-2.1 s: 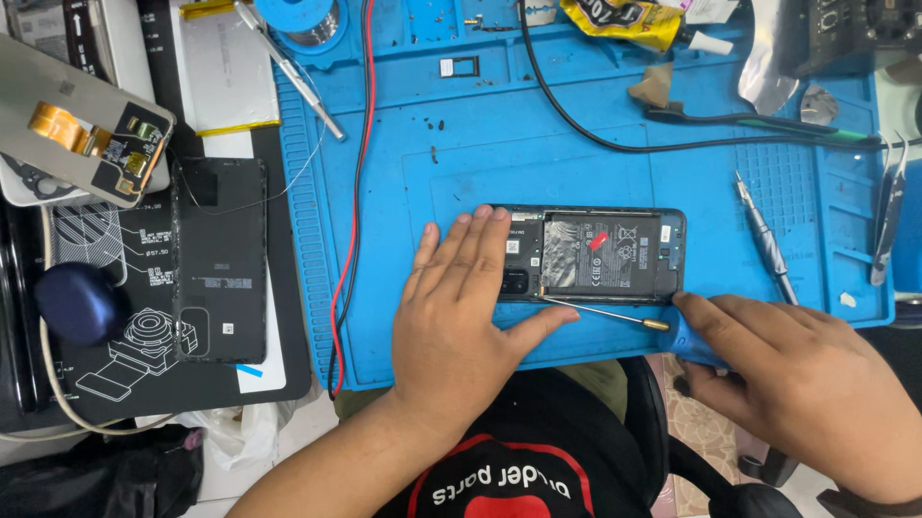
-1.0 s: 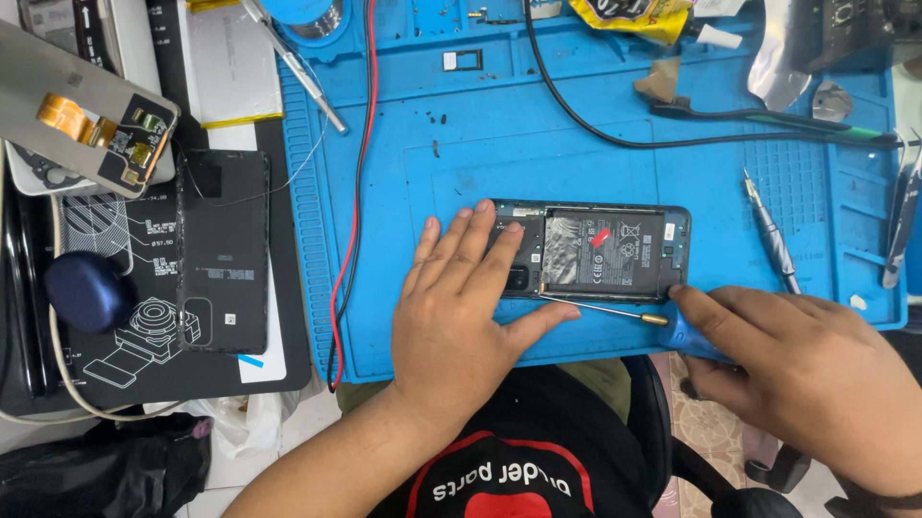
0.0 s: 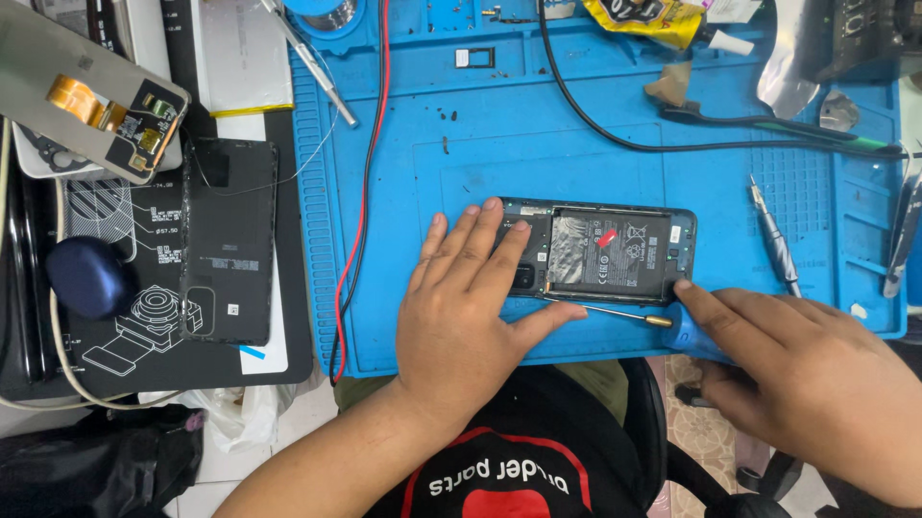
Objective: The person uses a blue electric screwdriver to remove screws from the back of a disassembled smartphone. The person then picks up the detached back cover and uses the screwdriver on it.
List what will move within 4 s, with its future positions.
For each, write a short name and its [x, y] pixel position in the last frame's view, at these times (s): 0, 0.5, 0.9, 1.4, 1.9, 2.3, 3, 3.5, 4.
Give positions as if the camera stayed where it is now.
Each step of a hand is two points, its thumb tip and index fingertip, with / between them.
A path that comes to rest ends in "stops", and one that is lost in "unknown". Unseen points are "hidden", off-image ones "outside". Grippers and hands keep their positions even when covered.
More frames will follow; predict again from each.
blue electric screwdriver: [694, 338] [695, 338] [695, 340] [698, 343] [694, 344] [688, 343] [665, 347] stops
opened smartphone with exposed battery: [588, 250] [590, 251] [591, 255] [595, 257] [594, 259] [594, 258] [581, 265] [560, 264] [562, 260]
left hand: [580, 313]/[515, 225] [582, 314]/[519, 231] [584, 319]/[520, 235] [588, 319]/[521, 236] [588, 321]/[521, 238] [589, 320]/[522, 237] [564, 332]/[510, 242] [547, 332]/[490, 243] [547, 325]/[496, 242]
right hand: [708, 382]/[681, 281] [708, 383]/[686, 286] [709, 386]/[687, 288] [705, 394]/[692, 295] [704, 400]/[690, 296] [701, 403]/[682, 297] [673, 402]/[648, 306] [665, 408]/[640, 304] [668, 403]/[641, 298]

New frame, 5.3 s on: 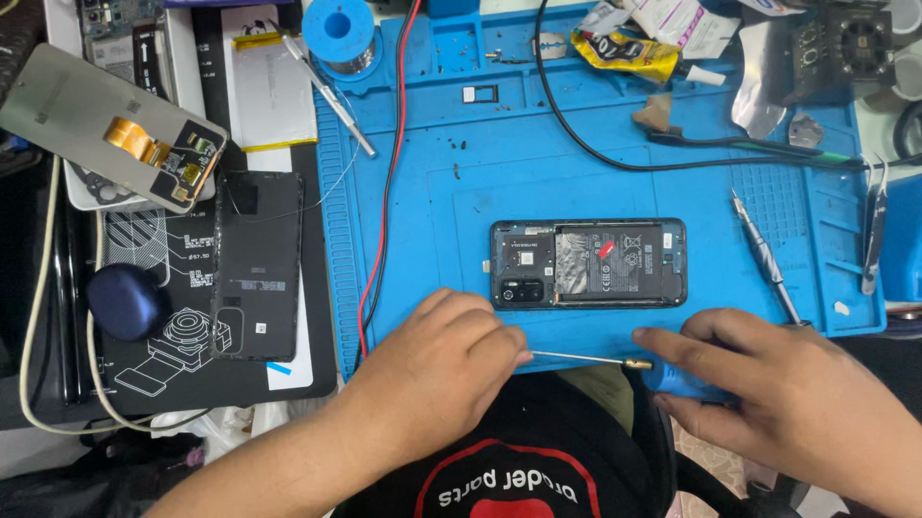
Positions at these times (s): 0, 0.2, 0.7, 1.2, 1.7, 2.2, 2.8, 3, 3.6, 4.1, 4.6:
blue electric screwdriver: [680, 380] [690, 397] [773, 363] [759, 344] [739, 345] [707, 341] [676, 332] [675, 330] [672, 328] stops
opened smartphone with exposed battery: [589, 263] [589, 263] [589, 263] [602, 260] [611, 228] [595, 225] [578, 225] stops
left hand: [521, 371]/[514, 349] [487, 390]/[504, 367] [450, 167]/[426, 122] [526, 310]/[571, 212] [604, 319]/[603, 198] [607, 298]/[571, 185] [592, 291]/[556, 185] stops
right hand: [668, 415]/[643, 339] [693, 429]/[658, 355] [752, 392]/[737, 346] [765, 385]/[737, 304] [731, 376]/[730, 309] [694, 372]/[705, 305] [661, 363]/[678, 296] [661, 360]/[677, 296] [673, 366]/[669, 288] [669, 367]/[667, 284] [658, 366]/[665, 291]

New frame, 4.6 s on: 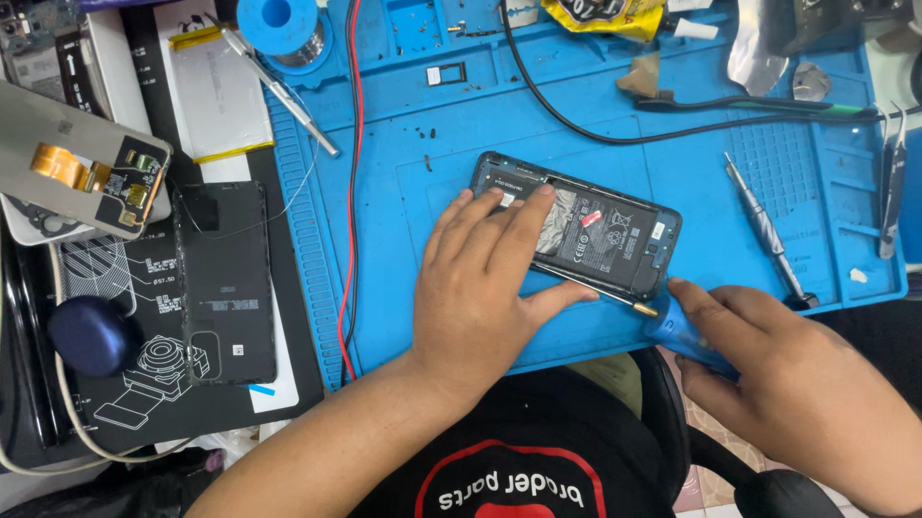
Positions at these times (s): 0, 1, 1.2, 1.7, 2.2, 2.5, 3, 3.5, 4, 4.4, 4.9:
blue electric screwdriver: [680, 332] [748, 358] [765, 365] [806, 362] [839, 356] [835, 351] [834, 333] [827, 338] [816, 345] [809, 351] [807, 354]
opened smartphone with exposed battery: [571, 227] [583, 234] [585, 234] [609, 227] [615, 227] [622, 226] [628, 221] [627, 221] [625, 226] stops
left hand: [594, 297]/[545, 188] [599, 318]/[551, 191] [634, 331]/[612, 211] [675, 324]/[642, 208] [707, 323]/[651, 239] [716, 320]/[654, 238] [730, 306]/[659, 233] [727, 310]/[657, 234] [726, 316]/[656, 237] stops
right hand: [675, 373]/[678, 288] [744, 399]/[731, 304] [767, 404]/[749, 318] [792, 399]/[792, 314] [824, 390]/[820, 314] [818, 386]/[815, 307] [822, 372]/[810, 285] [826, 378]/[802, 294] [812, 386]/[796, 302] [800, 388]/[789, 305] [792, 391]/[792, 310]

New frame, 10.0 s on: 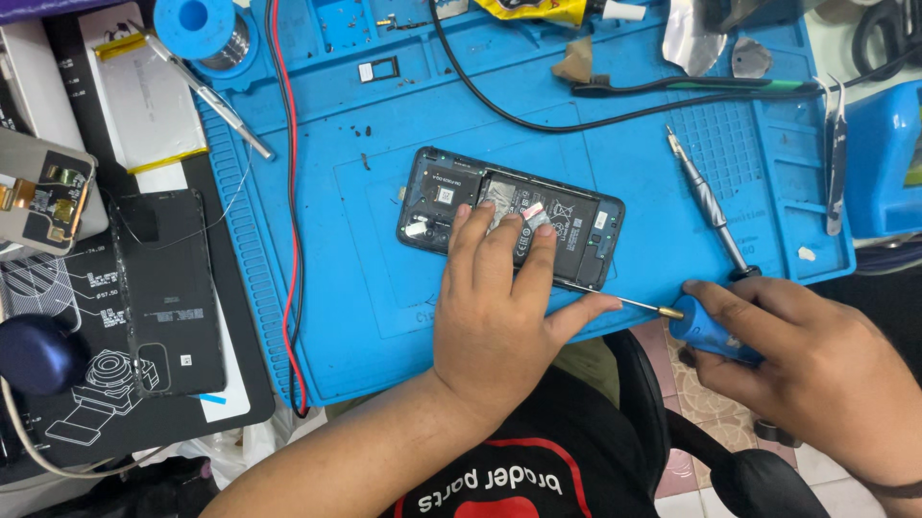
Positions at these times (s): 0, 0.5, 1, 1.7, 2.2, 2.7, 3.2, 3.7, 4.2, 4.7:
blue electric screwdriver: [705, 328] [706, 328] [697, 334] [650, 439] [737, 399] [683, 368] [702, 363] [698, 363] [701, 350] [682, 347]
opened smartphone with exposed battery: [511, 220] [512, 220] [512, 223] [488, 233] stops
left hand: [614, 307]/[539, 232] [617, 305]/[542, 231] [621, 319]/[546, 237] [482, 450]/[480, 429] [321, 320]/[288, 318] [460, 369]/[451, 297] [538, 350]/[509, 281] [557, 351]/[517, 287] [562, 347]/[519, 291] [547, 338]/[517, 280]
right hand: [700, 366]/[692, 289] [700, 366]/[693, 288] [694, 373]/[685, 292] [644, 482]/[611, 402] [692, 421]/[701, 355] [674, 408]/[658, 325] [693, 402]/[696, 344] [687, 405]/[697, 334] [695, 392]/[697, 317] [675, 392]/[678, 316]

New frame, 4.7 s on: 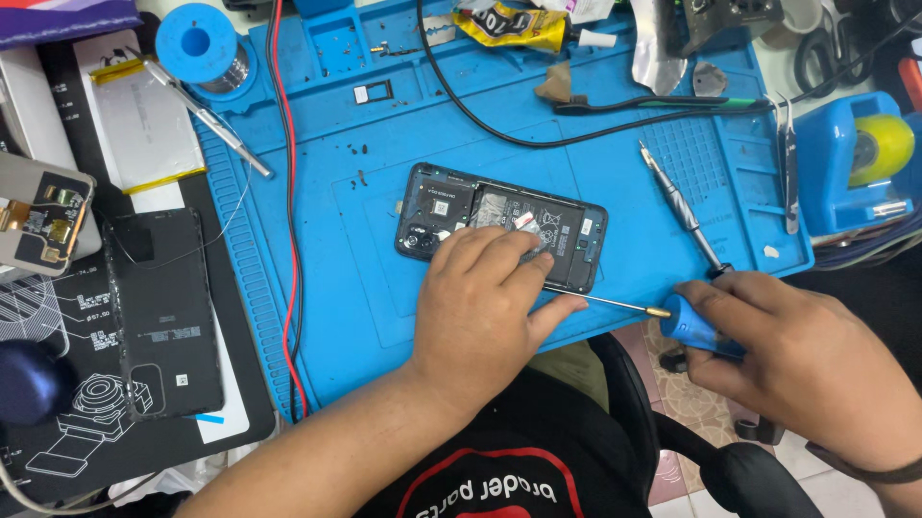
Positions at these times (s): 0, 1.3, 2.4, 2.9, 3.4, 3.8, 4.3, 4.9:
blue electric screwdriver: [693, 325] [596, 353] outside outside outside outside outside outside
opened smartphone with exposed battery: [501, 229] [477, 256] [448, 234] [448, 234] [439, 221] [427, 282] stops
black phone back cover: [164, 312] [164, 312] [164, 312] [164, 312] [164, 312] [164, 312] [164, 312] [176, 354]
left hand: [578, 314]/[547, 262] [528, 381]/[503, 234] [382, 377]/[348, 331] [369, 353]/[323, 356] [336, 354]/[293, 338] [331, 384]/[283, 345] [133, 373]/[83, 334] [125, 405]/[134, 385]
right hand: [691, 366]/[688, 295] [602, 399]/[599, 313] outside outside [438, 296]/[425, 166] [466, 329]/[396, 231] [440, 228]/[434, 152] outside

